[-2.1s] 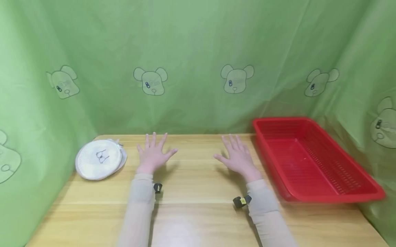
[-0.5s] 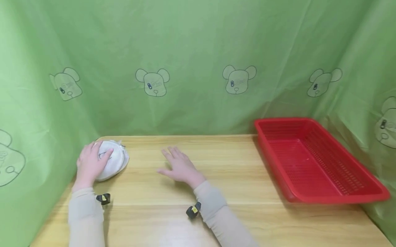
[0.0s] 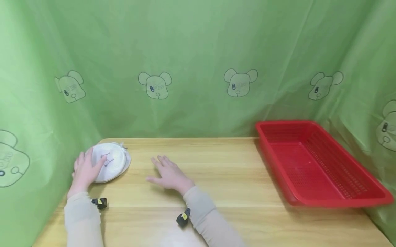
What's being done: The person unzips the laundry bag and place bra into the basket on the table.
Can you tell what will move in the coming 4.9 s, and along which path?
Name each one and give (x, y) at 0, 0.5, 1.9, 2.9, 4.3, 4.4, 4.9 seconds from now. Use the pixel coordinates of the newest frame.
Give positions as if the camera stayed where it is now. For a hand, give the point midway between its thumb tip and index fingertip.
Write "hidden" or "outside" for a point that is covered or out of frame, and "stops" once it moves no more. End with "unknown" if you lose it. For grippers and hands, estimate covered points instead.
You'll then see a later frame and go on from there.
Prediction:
round white mesh laundry bag: (108, 162) (109, 162) (125, 161) (134, 164) (145, 164) (148, 164) (162, 163)
left hand: (110, 150) (109, 153) (120, 152) (127, 156) (142, 153) (145, 153) (157, 155)
right hand: (160, 166) (153, 169) (151, 162) (161, 160) (172, 160) (173, 159) (184, 155)

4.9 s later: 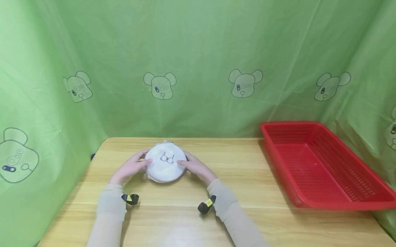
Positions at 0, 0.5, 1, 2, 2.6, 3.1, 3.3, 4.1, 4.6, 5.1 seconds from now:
round white mesh laundry bag: (166, 163) (178, 163) (188, 166) (192, 166) (195, 168) stops
left hand: (162, 155) (173, 158) (183, 162) (185, 158) (189, 165) (185, 162) (183, 156) (193, 145) (195, 150) (195, 150)
right hand: (188, 155) (199, 155) (208, 156) (221, 160) (219, 159) (221, 158) (221, 158) (222, 160) stops

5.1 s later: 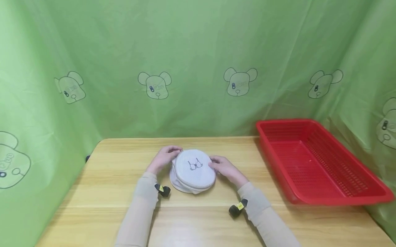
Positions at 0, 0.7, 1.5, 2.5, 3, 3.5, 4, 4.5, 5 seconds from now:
right hand: (218, 160) (218, 162) (218, 161) (219, 159) (219, 159) (221, 157) (223, 156) stops

